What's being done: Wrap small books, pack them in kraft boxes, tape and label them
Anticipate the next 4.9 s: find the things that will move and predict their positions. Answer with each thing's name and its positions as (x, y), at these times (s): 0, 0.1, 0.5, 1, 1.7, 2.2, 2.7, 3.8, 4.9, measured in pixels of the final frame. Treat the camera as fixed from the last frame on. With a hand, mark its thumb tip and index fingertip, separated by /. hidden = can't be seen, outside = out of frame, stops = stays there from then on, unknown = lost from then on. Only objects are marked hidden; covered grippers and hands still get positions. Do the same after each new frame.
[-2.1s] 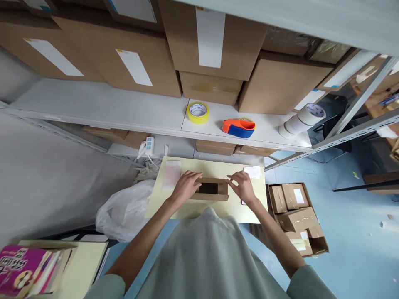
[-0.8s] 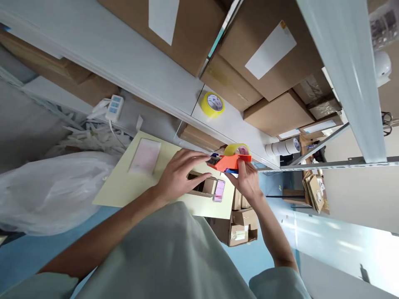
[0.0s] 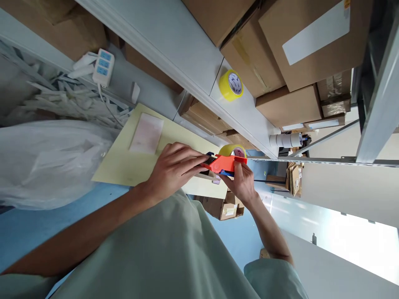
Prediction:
small kraft cardboard box: (204, 174) (204, 174) (204, 174) (204, 174) (204, 174) (188, 163) (190, 164) (193, 166) (201, 170)
orange and blue tape dispenser: (227, 164) (225, 165) (219, 173) (212, 185) (220, 189) (207, 169) (207, 166) (205, 172) (213, 175)
left hand: (206, 166)/(209, 160) (204, 168)/(207, 161) (202, 179)/(202, 170) (194, 181)/(194, 178) (181, 171)/(179, 174) (182, 158)/(177, 162) (181, 164)/(175, 158) (196, 170)/(203, 154) (194, 174)/(200, 158)
right hand: (217, 173)/(226, 162) (215, 175)/(224, 164) (213, 182)/(222, 169) (209, 198)/(215, 178) (215, 195)/(229, 194) (202, 171)/(218, 174) (201, 169)/(218, 171) (199, 174)/(214, 177) (207, 178)/(216, 177)

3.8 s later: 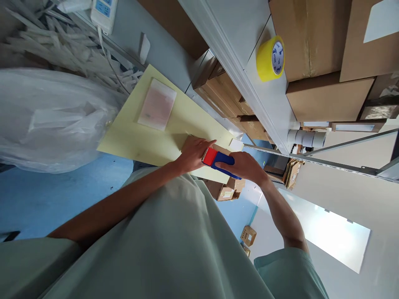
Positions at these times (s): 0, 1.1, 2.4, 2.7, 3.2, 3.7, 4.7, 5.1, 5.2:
small kraft cardboard box: (204, 150) (218, 158) (212, 155) (202, 153) (205, 154) (205, 153) (202, 152) (209, 152) (209, 152)
orange and blue tape dispenser: (221, 161) (222, 162) (209, 159) (204, 158) (235, 168) (237, 168) (220, 162) (264, 139) (277, 128)
left hand: (209, 156)/(219, 140) (205, 160)/(214, 143) (194, 159)/(205, 142) (184, 157)/(195, 141) (183, 159)/(200, 142) (186, 158)/(201, 141) (189, 161)/(199, 140) (244, 161)/(264, 140) (260, 156)/(286, 137)
right hand: (215, 163)/(230, 168) (218, 165)/(226, 165) (210, 162)/(211, 161) (202, 162)/(205, 161) (231, 171)/(238, 174) (237, 171)/(240, 173) (220, 164)/(220, 165) (267, 145)/(267, 145) (281, 135)/(280, 134)

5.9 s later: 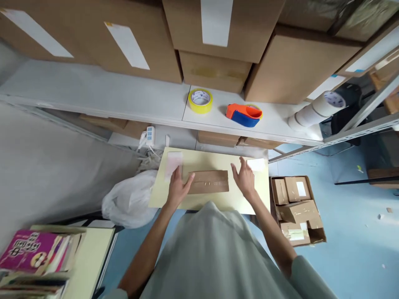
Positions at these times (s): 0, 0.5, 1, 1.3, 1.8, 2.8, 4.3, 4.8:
small kraft cardboard box: (207, 182) (207, 182) (207, 183) (213, 169) (212, 178) (214, 178) (214, 174) (211, 178)
left hand: (193, 174)/(181, 164) (204, 184)/(191, 186) (191, 185)/(191, 192) (192, 186)/(193, 181) (193, 186)/(195, 180) unknown
right hand: (233, 163)/(239, 156) (211, 182)/(222, 182) (225, 181)/(222, 184) (232, 185)/(230, 180) (227, 185)/(230, 184) (236, 181)/(233, 187) (217, 156)/(219, 160) (217, 159)/(220, 157)

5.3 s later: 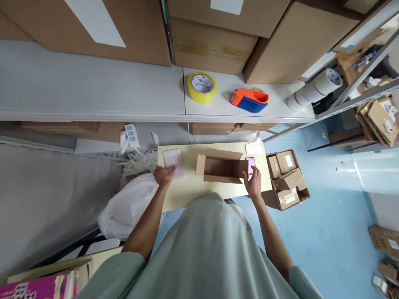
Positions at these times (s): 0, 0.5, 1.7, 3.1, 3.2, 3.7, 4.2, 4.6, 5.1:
small pink wrapped book: (174, 164) (173, 164) (227, 165) (224, 171) stops
left hand: (175, 166)/(161, 167) (176, 167)/(172, 168) (221, 163)/(221, 164) (206, 175)/(200, 175) (206, 174)/(200, 174) (207, 176)/(201, 173) (214, 180)/(210, 177) (212, 173)/(203, 155) (210, 176)/(213, 172)
right hand: (243, 172)/(249, 165) (244, 173)/(244, 175) (243, 166)/(241, 169) (233, 169)/(236, 171) (233, 169)/(236, 170) (235, 169)/(237, 171) (235, 178)/(232, 175) (235, 171)/(236, 153) (235, 171)/(230, 169)

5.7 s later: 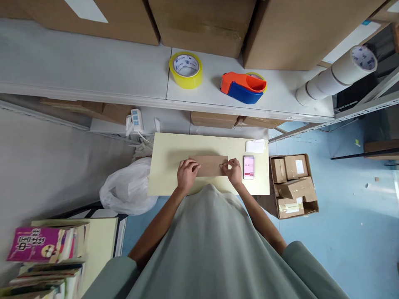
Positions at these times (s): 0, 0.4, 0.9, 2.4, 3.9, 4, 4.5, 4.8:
orange and blue tape dispenser: (243, 87) (243, 87) (243, 87) (242, 85) (183, 182) (185, 183) (200, 178) (199, 174)
left hand: (199, 165)/(200, 166) (196, 164)/(192, 161) (196, 164)/(194, 163) (187, 130)/(194, 128) (163, 178)/(171, 179) (167, 178)/(175, 180) (176, 168)/(181, 170) (186, 166)/(190, 168)
right hand: (223, 164)/(222, 167) (222, 164)/(227, 163) (230, 165)/(231, 166) (236, 94)/(247, 81) (189, 192)/(198, 173) (188, 192)/(200, 177) (195, 180)/(214, 183) (195, 175)/(214, 178)

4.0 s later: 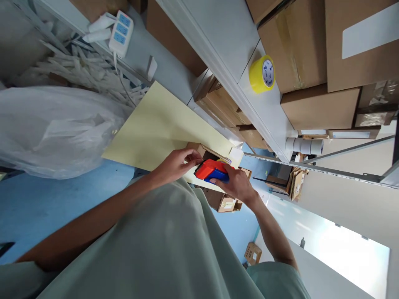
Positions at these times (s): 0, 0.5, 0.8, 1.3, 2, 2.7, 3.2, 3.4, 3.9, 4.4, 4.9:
orange and blue tape dispenser: (214, 171) (231, 172) (231, 169) (229, 168) (223, 171) (222, 168) (229, 170) (224, 168) (222, 167) (238, 175) (237, 174)
left hand: (205, 160)/(201, 163) (181, 146)/(179, 148) (189, 147)/(186, 150) (189, 151)/(183, 140) (204, 165)/(210, 151) (202, 158)/(205, 155) (200, 160)/(204, 154) (199, 160)/(203, 154) (209, 171)/(208, 153) (210, 172)/(206, 152) (209, 171)/(206, 151)
right hand: (209, 180)/(218, 168) (227, 173)/(239, 180) (226, 168)/(240, 176) (226, 167)/(236, 174) (220, 172)/(233, 178) (218, 168)/(230, 174) (226, 170)/(234, 174) (223, 168)/(228, 169) (222, 167)/(222, 166) (237, 174)/(239, 177) (237, 175)/(238, 176)

